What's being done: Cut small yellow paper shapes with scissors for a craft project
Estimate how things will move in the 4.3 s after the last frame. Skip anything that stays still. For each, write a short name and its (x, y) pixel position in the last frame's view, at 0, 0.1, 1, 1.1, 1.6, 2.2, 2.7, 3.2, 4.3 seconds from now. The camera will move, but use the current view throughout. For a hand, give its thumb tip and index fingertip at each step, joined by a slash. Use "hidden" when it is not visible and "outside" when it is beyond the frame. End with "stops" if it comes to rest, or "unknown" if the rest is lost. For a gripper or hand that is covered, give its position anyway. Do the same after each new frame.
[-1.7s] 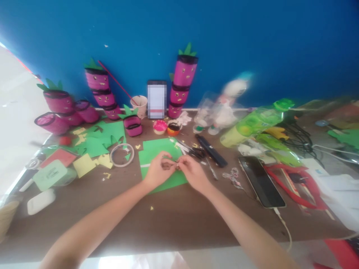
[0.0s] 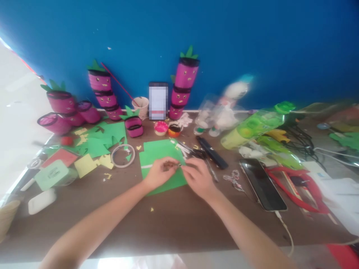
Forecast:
white tape roll: (123, 155) (123, 155) (123, 155) (123, 155) (122, 155) (137, 163) (146, 168) (146, 169) (157, 181)
tiny yellow paper cutout: (181, 166) (182, 166) (181, 167) (180, 168) (173, 172) (174, 168) (172, 173) (173, 173) hidden
left hand: (178, 167)/(178, 165) (179, 168)/(179, 164) (174, 174)/(181, 173) (174, 176)/(182, 174) (125, 167)/(129, 164) (135, 172)/(138, 170) (141, 183)/(145, 180) (141, 188)/(145, 184) (152, 201)/(160, 198)
right hand: (186, 170)/(180, 169) (186, 171)/(180, 169) (184, 167)/(183, 167) (181, 169)/(180, 170) (176, 173)/(176, 175) (176, 171)/(174, 170) (174, 172)/(175, 175) (174, 172)/(174, 170) (172, 184)/(170, 187)

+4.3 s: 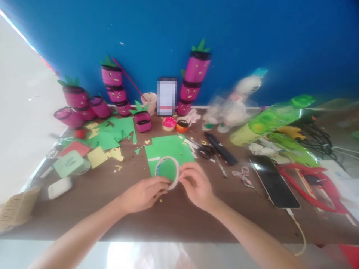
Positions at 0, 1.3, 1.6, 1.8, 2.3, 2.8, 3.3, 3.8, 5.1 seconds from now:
white tape roll: (167, 173) (161, 168) (159, 168) (155, 161) (149, 156) (143, 153) stops
black utility knife: (220, 148) (220, 148) (220, 148) (218, 147) (222, 143) (179, 170) (177, 169) (175, 169) (175, 175)
left hand: (162, 192)/(169, 190) (163, 183)/(169, 179) (161, 182)/(166, 178) (156, 174)/(162, 169) (152, 171)/(153, 167) (147, 164)/(149, 164) (147, 165)/(150, 165) (147, 165)/(150, 164) (144, 165)/(146, 167)
right hand: (182, 176)/(181, 179) (175, 181)/(171, 181) (180, 177)/(175, 174) (222, 153)/(218, 145) (223, 153)/(224, 144) (187, 178)/(181, 168) (184, 178)/(179, 168) (184, 179)/(178, 169) (182, 182)/(177, 173)

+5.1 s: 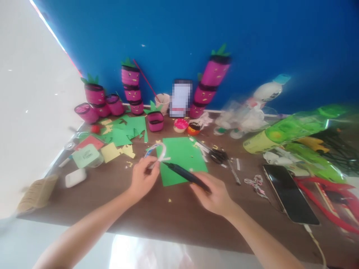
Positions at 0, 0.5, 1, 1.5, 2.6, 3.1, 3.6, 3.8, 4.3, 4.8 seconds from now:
white tape roll: (156, 154) (155, 154) (155, 153) (155, 156) (162, 158) (170, 166) stops
black utility knife: (188, 176) (187, 177) (185, 176) (183, 176) (225, 151) (231, 154) stops
left hand: (156, 164)/(158, 166) (156, 164)/(157, 166) (156, 163)/(158, 167) (156, 162)/(156, 165) (161, 166)/(162, 169) (173, 181)/(175, 180) (173, 180)/(176, 180) (173, 181)/(176, 180) (175, 182)/(174, 185) (174, 181)/(173, 185)
right hand: (194, 184)/(190, 175) (193, 184)/(189, 175) (192, 184)/(187, 175) (189, 186)/(184, 176) (224, 157)/(226, 151) (184, 179)/(185, 177) (184, 178)/(186, 178) (184, 176)/(185, 178) (186, 178)/(185, 182) (187, 179)/(184, 181)

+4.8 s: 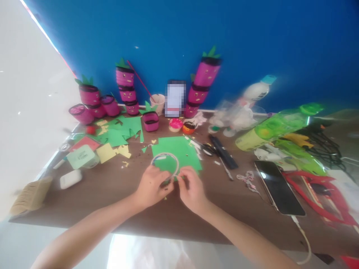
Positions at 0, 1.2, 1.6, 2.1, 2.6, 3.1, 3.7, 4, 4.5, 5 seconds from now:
white tape roll: (165, 167) (139, 144) (132, 141) stops
left hand: (169, 179)/(168, 183) (143, 154)/(146, 149) (152, 159)/(158, 151) (181, 158)/(183, 153) (189, 158)/(184, 151) (189, 155)/(183, 152) (188, 157)/(182, 153) (187, 157)/(182, 152) (187, 158)/(183, 154) (186, 160)/(182, 155)
right hand: (181, 176)/(179, 178) (197, 156)/(196, 152) (189, 156)/(188, 150) (193, 153)/(193, 148) (192, 158)/(191, 157) (192, 161)/(191, 156) (192, 156)/(192, 159) (191, 156)/(191, 160) (191, 156)/(191, 161) (193, 159)/(193, 161)

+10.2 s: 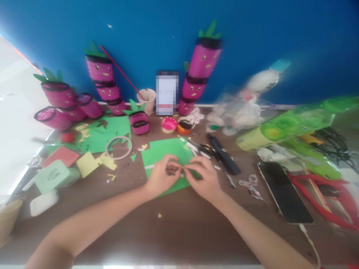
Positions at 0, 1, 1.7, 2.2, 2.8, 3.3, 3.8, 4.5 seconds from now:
left hand: (181, 171)/(178, 163) (180, 171)/(178, 162) (181, 169)/(177, 161) (181, 168)/(182, 171) (180, 167)/(180, 170) (181, 165)/(181, 169) (182, 169)/(183, 175) (184, 172)/(184, 175)

